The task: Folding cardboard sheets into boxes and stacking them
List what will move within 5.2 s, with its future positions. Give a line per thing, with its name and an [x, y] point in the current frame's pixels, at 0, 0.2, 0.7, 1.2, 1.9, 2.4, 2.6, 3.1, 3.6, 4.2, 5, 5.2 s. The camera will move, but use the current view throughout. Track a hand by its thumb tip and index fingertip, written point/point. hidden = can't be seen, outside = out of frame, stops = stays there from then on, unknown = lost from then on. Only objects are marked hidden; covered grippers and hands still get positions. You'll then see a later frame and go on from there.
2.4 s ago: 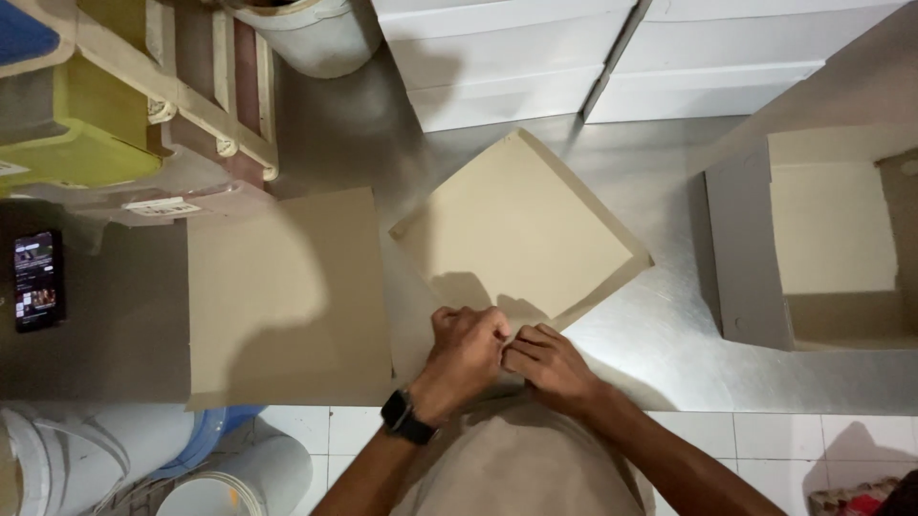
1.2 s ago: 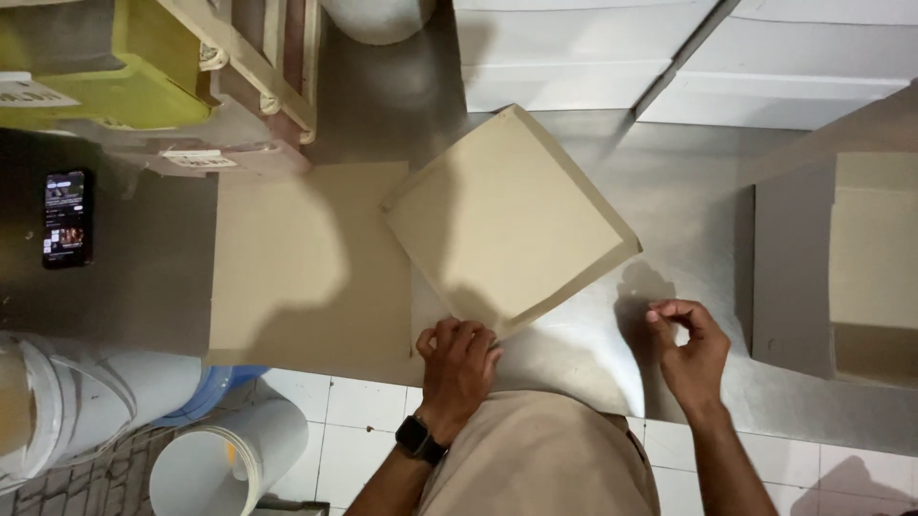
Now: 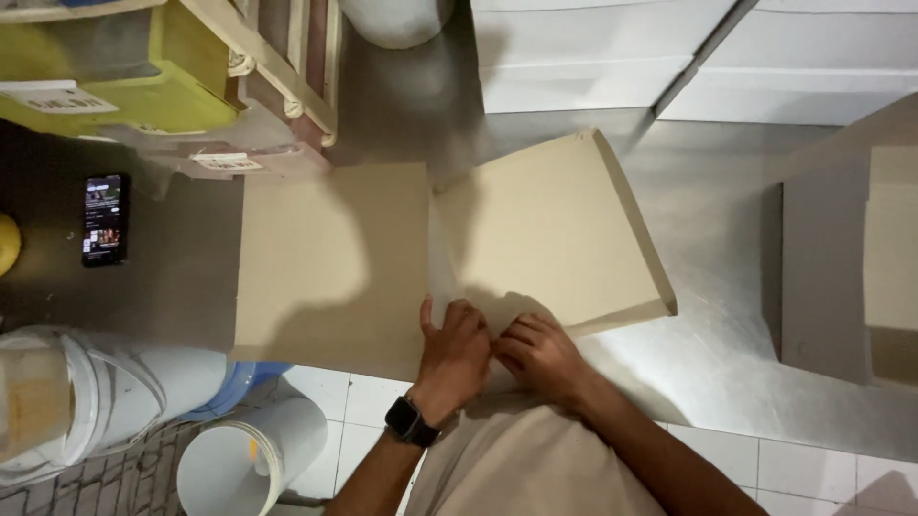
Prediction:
shallow cardboard box lid, white outside and tan inside: [548, 241] [540, 234] [532, 231] [558, 237] [569, 268] [581, 265] [583, 267] [529, 292] [513, 301] [531, 284] [519, 281] [510, 284]
left hand: [482, 359]/[483, 343] [486, 351]/[486, 343] [501, 347]/[496, 347] [497, 365]/[499, 356] [485, 353]/[491, 358] [614, 369]/[629, 363] [626, 371]/[627, 369] [614, 366]/[636, 361] [627, 353]/[629, 351] [614, 366]/[627, 373] [627, 362]/[612, 364] [629, 355]/[617, 340]
right hand: [495, 349]/[495, 349] [505, 343]/[506, 356] [515, 346]/[525, 364] [518, 348]/[523, 364] [613, 346]/[602, 343] [715, 371]/[720, 347] [677, 394]/[671, 361] [648, 368]/[642, 361] [638, 356]/[656, 341] [660, 365]/[664, 344] [636, 349]/[638, 341] [634, 348]/[632, 342]

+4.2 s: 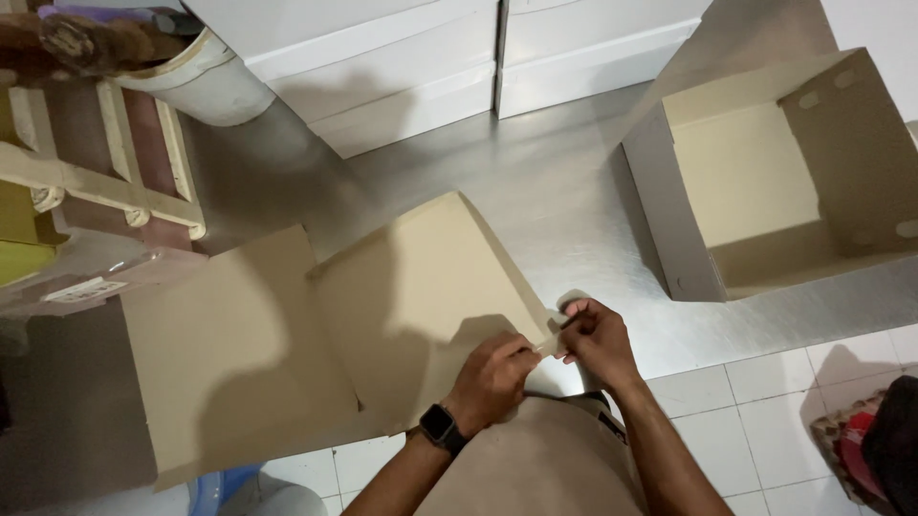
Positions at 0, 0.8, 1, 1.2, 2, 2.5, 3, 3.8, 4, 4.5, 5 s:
shallow cardboard box lid, white outside and tan inside: [427, 308] [418, 308] [411, 315] [408, 317] [397, 319] stops
left hand: [522, 360]/[535, 363] [534, 351]/[524, 357] [536, 343]/[524, 333] [525, 331]/[526, 329] [515, 331]/[519, 325] [515, 328]/[515, 329] [514, 329]/[513, 332] [512, 325]/[512, 325] [513, 328]/[513, 328] [511, 329]/[519, 326] [510, 333]/[513, 333]
right hand: [569, 342]/[566, 321] [546, 334]/[546, 326] [542, 334]/[540, 328] [543, 336]/[541, 327] [534, 333]/[551, 313] [529, 326]/[550, 312] [528, 326]/[549, 315] [520, 323]/[548, 324] stops

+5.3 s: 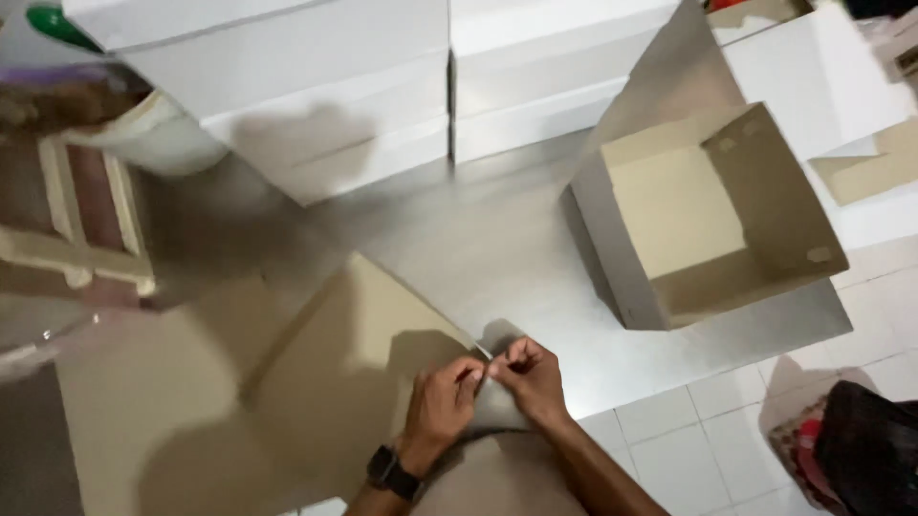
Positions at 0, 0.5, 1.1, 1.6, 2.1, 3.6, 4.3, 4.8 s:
shallow cardboard box lid, white outside and tan inside: [359, 387] [363, 382] [372, 376] [370, 379] [363, 386] [355, 361] [389, 373] [454, 442]
left hand: [481, 369]/[483, 379] [485, 371]/[492, 371] [496, 379]/[499, 373] [500, 389]/[498, 382] [492, 382]/[492, 377] [467, 424]/[464, 425] [477, 434]/[482, 430] [534, 479]/[533, 469]
right hand: [489, 367]/[514, 364] [496, 378]/[514, 362] [501, 386]/[519, 359] [492, 378]/[507, 363] [495, 387]/[503, 363] [427, 488]/[418, 439] [540, 497]/[534, 474] [654, 473]/[651, 457]

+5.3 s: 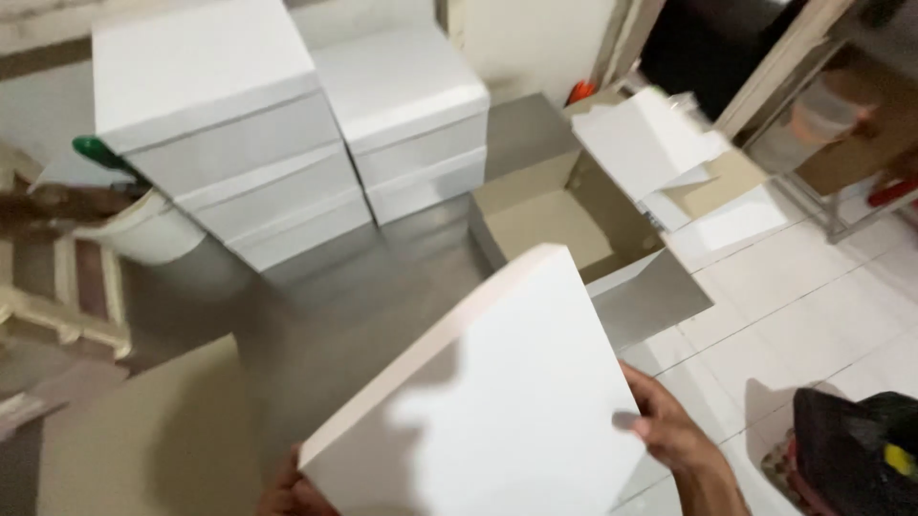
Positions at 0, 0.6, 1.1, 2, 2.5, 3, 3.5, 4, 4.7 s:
shallow cardboard box lid, white outside and tan inside: [488, 416] [610, 218] [581, 215] [570, 225] [546, 239] stops
deep cardboard box base, white outside and tan inside: [567, 218] [567, 218] [567, 218] [567, 218] [567, 218] [567, 218] [567, 218] [483, 296] [481, 304]
left hand: [306, 439]/[356, 448] [533, 240]/[489, 223] [512, 221]/[480, 219] [508, 240]/[475, 225] [484, 250]/[450, 228] [482, 251]/[455, 242] [476, 261]/[461, 253] [483, 313]/[483, 302] [493, 324]/[492, 316]
right hand: [634, 425]/[584, 363] [689, 192]/[697, 209] [641, 181]/[642, 196] [636, 201]/[631, 218] [614, 220]/[607, 234] [622, 230]/[620, 237] [629, 246]/[627, 253] [630, 256]/[625, 273] [634, 256]/[630, 276]

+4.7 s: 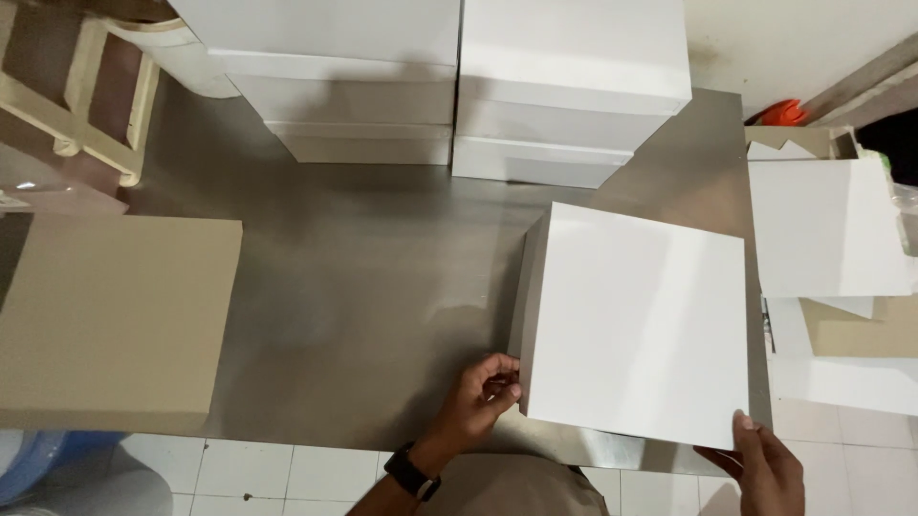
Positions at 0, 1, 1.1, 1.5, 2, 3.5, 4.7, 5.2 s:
shallow cardboard box lid, white outside and tan inside: [640, 324] [633, 314] [634, 312] [627, 321] [607, 314] [630, 343] [624, 314] [639, 322]
deep cardboard box base, white outside and tan inside: [518, 322] [518, 300] [516, 297] [513, 313] [505, 298] [541, 379] [539, 356] [544, 355]
left hand: [519, 387]/[522, 372] [517, 372]/[515, 372] [516, 373]/[514, 372] [528, 403]/[526, 376] [485, 338]/[515, 347] [524, 308]/[531, 285] [526, 304]/[535, 312] [542, 324]/[544, 302]
right hand: [740, 414]/[714, 425] [738, 402]/[712, 417] [739, 401]/[713, 408] [738, 401]/[714, 404] [733, 388]/[712, 399] [545, 291]/[550, 266] [513, 281]/[543, 292] [580, 243]/[589, 234]

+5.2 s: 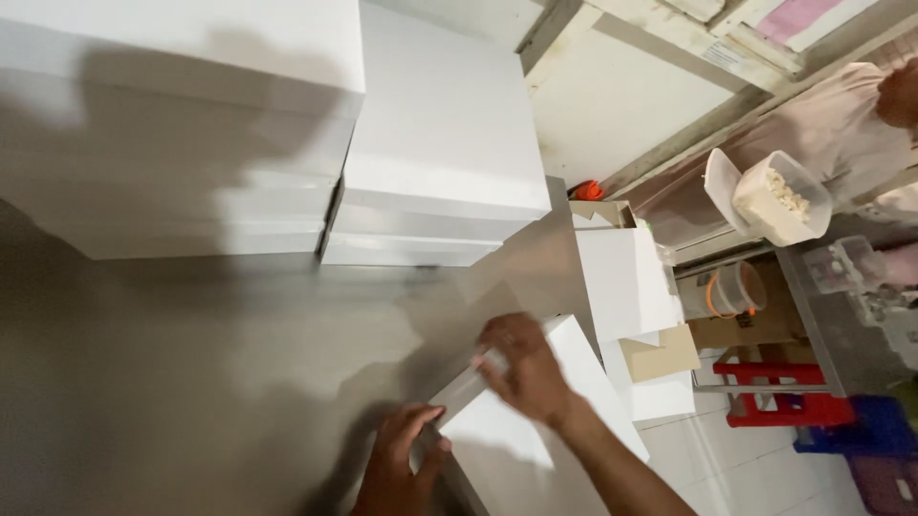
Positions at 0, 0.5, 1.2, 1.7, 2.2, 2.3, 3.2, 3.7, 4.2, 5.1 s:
shallow cardboard box lid, white outside and tan inside: [538, 430] [545, 455] [515, 441] [502, 422] [504, 416] [505, 418] [529, 445] [541, 461] [545, 461] [581, 469]
deep cardboard box base, white outside and tan inside: [453, 480] [460, 421] [415, 499] [414, 471] [430, 466] [432, 468] [452, 426] [454, 427] [458, 436] [488, 433]
left hand: [445, 442]/[442, 413] [445, 508]/[448, 485] [389, 396]/[396, 367] [399, 380]/[409, 376] [413, 412]/[424, 412] [417, 416]/[424, 414] [440, 464]/[438, 456] [446, 483]/[437, 487] [447, 495]/[441, 501] [470, 476]/[469, 465]
right hand: [477, 358]/[483, 346] [509, 330]/[519, 312] [428, 350]/[431, 362] [418, 349]/[433, 368] [417, 380]/[437, 395] [416, 384]/[436, 398] [471, 500]/[471, 443] [476, 514]/[452, 468] outside/[479, 488] [618, 509]/[647, 472]

